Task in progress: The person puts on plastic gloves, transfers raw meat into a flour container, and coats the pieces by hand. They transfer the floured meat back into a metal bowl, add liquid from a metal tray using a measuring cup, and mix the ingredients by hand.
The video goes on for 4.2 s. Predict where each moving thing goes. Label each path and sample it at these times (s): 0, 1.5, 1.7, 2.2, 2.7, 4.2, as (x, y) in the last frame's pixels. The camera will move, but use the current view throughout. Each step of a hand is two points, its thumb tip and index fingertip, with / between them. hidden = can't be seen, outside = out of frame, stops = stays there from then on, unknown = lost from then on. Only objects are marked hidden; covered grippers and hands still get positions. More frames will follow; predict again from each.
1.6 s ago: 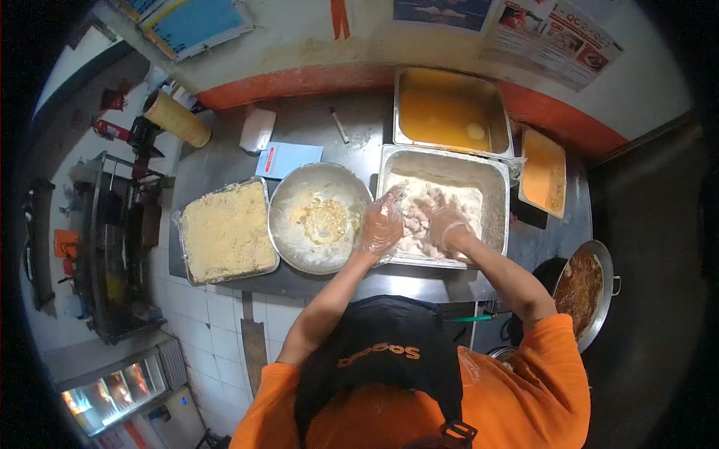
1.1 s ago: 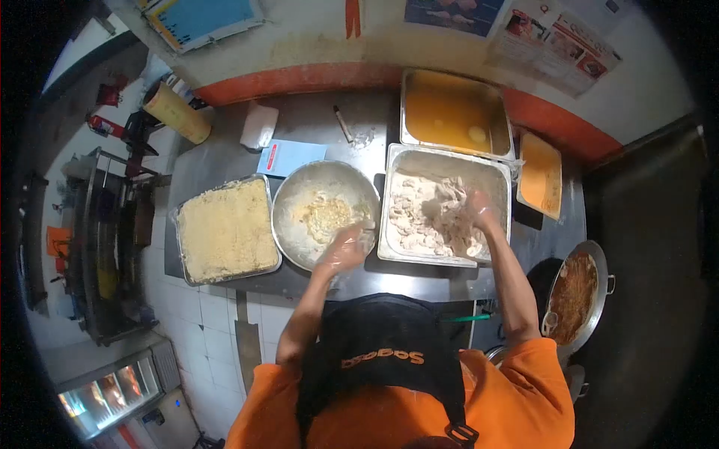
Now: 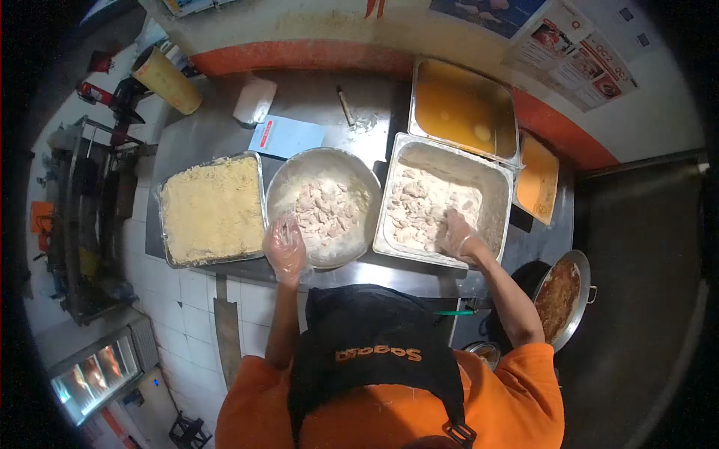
raw meat pieces: (418, 209) (421, 213) (414, 207) (408, 200) (411, 217) (438, 229)
left hand: (292, 224)/(286, 217) (303, 218)/(291, 205) (297, 219)/(290, 210) (301, 217)/(293, 211) (304, 218)/(301, 214) (421, 219)/(423, 211)
right hand: (441, 233)/(447, 214) (455, 211)/(461, 194) (431, 238)/(436, 214) (392, 220)/(396, 174) (399, 214)/(399, 195) (436, 240)/(441, 226)

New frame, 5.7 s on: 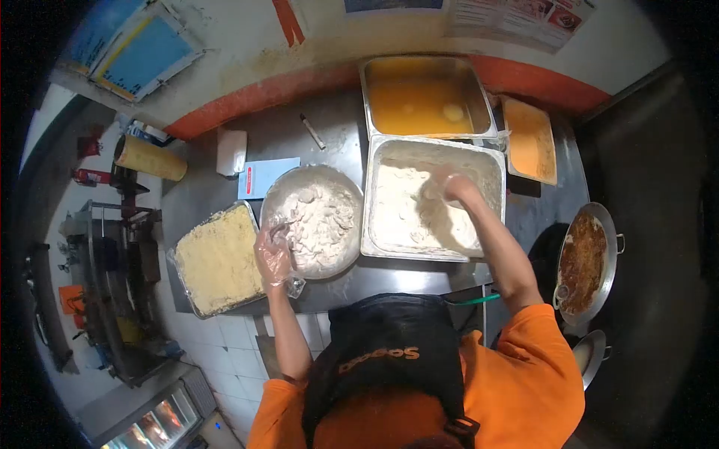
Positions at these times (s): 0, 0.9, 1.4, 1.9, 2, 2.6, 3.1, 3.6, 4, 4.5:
left hand: (281, 237)/(279, 223) (407, 224)/(404, 223) (414, 228)/(410, 228) (399, 227)/(407, 217) (365, 230)/(371, 213) (357, 260)/(352, 241) (391, 267)/(381, 251) (306, 271)/(302, 268) (299, 287)/(293, 284) (294, 279)/(289, 274)
right hand: (426, 194)/(434, 189) (424, 185)/(425, 178) (397, 193)/(397, 189) (450, 230)/(454, 224) (450, 229)/(454, 225) (392, 207)/(393, 201) (350, 198)/(339, 183) (518, 122)/(513, 116) (447, 114)/(449, 114) (435, 120)/(438, 120)

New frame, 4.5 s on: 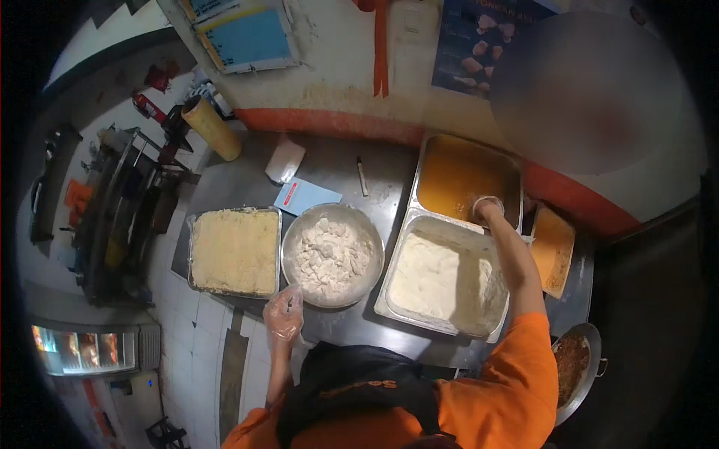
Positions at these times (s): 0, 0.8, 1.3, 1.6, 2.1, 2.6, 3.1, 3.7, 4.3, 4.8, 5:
metal measuring cup: (480, 210) (492, 217) (477, 208) (453, 185) (379, 203) (329, 228) (420, 180) (458, 198) (358, 218) (333, 215) (394, 178)
left hand: (297, 296)/(294, 290) (284, 289)/(282, 281) (293, 284)/(292, 273) (309, 286)/(298, 258) (326, 268)/(314, 240) (309, 262)/(314, 230) (325, 253)/(327, 234) (320, 281)/(337, 241) (322, 252)/(321, 227) (316, 273)/(333, 238) (332, 272)/(346, 238)
right hand: (472, 207)/(474, 208) (499, 221)/(499, 220) (488, 215)/(490, 217) (469, 198)/(467, 200) (403, 215)/(401, 216) (355, 250)/(347, 237) (439, 202)/(436, 199) (475, 205)/(476, 205) (387, 228)/(385, 223) (359, 239)/(356, 228) (418, 198)/(416, 193)

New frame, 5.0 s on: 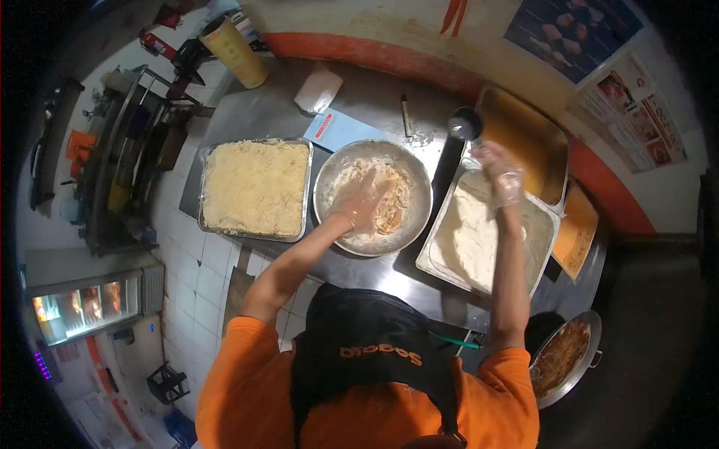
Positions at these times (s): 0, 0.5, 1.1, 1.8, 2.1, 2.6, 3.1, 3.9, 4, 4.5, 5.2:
metal measuring cup: (465, 125) (510, 159) (413, 171) (510, 129) (523, 154) (513, 161) (509, 158) (460, 150) (433, 161) (421, 158) (517, 178)
left hand: (369, 217)/(389, 180) (373, 213)/(377, 176) (358, 203)/(365, 172) (367, 212)/(389, 178) (379, 202)/(396, 183) (375, 203)/(388, 167) (378, 199)/(393, 171) (362, 212)/(374, 171) (366, 208)/(368, 172) (379, 233)/(395, 185) (377, 196)/(398, 151)
right hand: (485, 152)/(481, 146) (523, 167)/(524, 167) (438, 188)/(436, 181) (524, 155)/(521, 151) (534, 164)/(535, 163) (527, 168)/(528, 165) (523, 168)/(526, 166) (491, 176)/(488, 167) (467, 185)/(464, 175) (456, 180)/(455, 171) (540, 177)/(541, 171)

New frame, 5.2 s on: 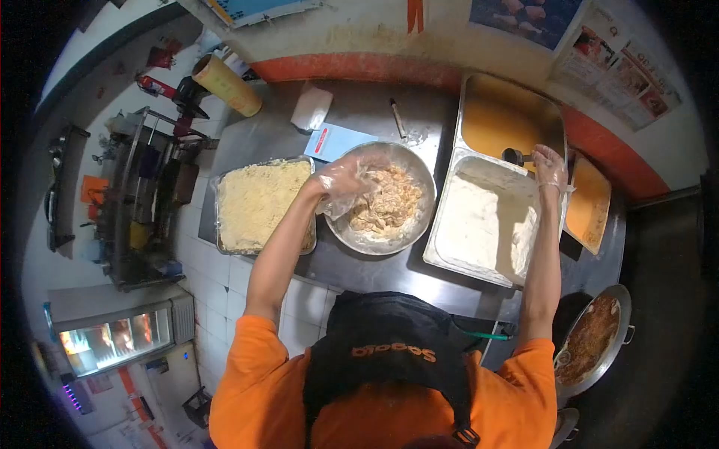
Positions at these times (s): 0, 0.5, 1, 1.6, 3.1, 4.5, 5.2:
metal measuring cup: (512, 157) (497, 152) (497, 152) (497, 152) hidden hidden hidden
left hand: (373, 197)/(387, 152) (370, 202)/(376, 179) (398, 194)/(403, 170) (381, 196)/(391, 158) (376, 204)/(363, 179) (366, 201)/(369, 165) (369, 193)/(367, 171)
right hand: (535, 152)/(537, 147) (538, 154)/(540, 149) (541, 154)/(543, 148) (543, 156)/(545, 148) (543, 154)/(546, 150) (547, 157)/(548, 151) (394, 192)/(393, 178)

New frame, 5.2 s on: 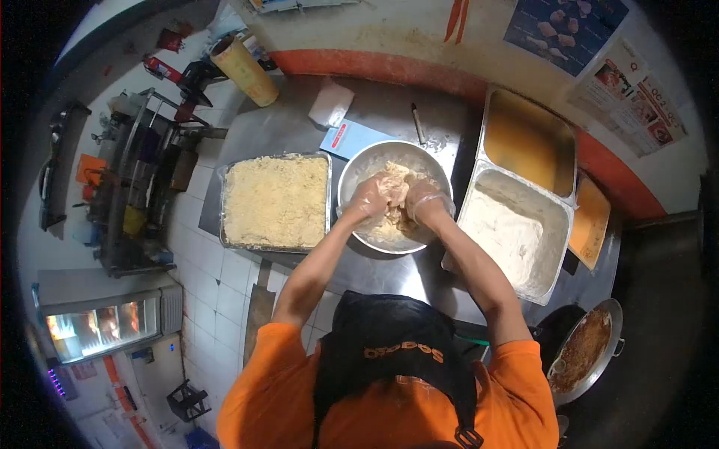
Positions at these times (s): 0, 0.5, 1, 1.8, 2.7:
raw meat pieces: (395, 195) (392, 196) (394, 197) (387, 160) (482, 170)
left hand: (390, 196)/(389, 174) (359, 183)/(361, 177) (379, 167)/(398, 174) (370, 123)/(387, 124) (434, 144)/(442, 139)
right hand: (414, 197)/(413, 183) (412, 181)/(417, 170) (399, 170)/(398, 177) (405, 128)/(389, 134) (510, 141)/(493, 133)

